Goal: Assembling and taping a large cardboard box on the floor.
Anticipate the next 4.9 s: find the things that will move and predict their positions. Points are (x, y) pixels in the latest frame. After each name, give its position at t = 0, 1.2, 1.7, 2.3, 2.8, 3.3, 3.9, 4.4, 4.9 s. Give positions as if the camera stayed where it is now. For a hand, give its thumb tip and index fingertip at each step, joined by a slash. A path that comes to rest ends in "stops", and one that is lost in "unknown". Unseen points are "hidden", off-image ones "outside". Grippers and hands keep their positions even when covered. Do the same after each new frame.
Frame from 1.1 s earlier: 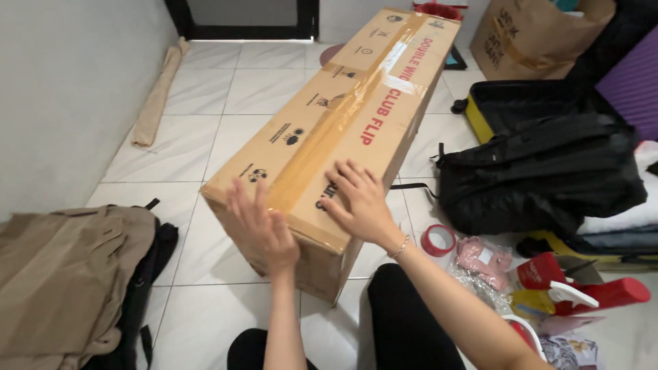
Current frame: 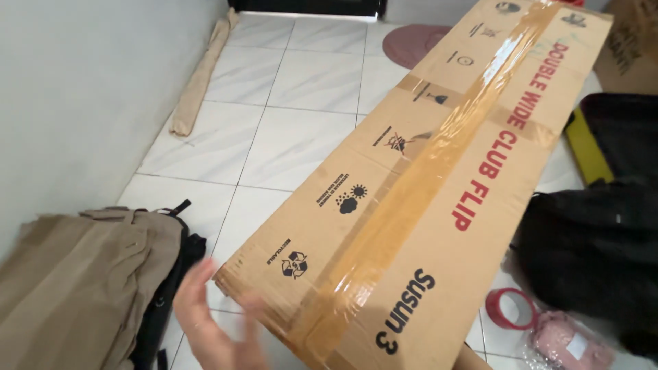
large cardboard box: (422, 190) (336, 216) (310, 222) (341, 214) (324, 248) (319, 220) (320, 201) (303, 214) (292, 193)
left hand: (256, 293)/(223, 266) (166, 267)/(192, 257) (209, 326)/(228, 297) (290, 330)/(314, 312) (220, 340)/(206, 303) (177, 329)/(175, 299) (232, 305)/(225, 298) outside/(283, 284) (265, 323)/(243, 284)
right hand: (401, 259)/(383, 260) (460, 222)/(452, 217) (386, 126)/(347, 134) outside (352, 330)/(361, 305) (479, 238)/(480, 221) (429, 255)/(430, 247) (390, 309)/(426, 234) (367, 280)/(379, 252)

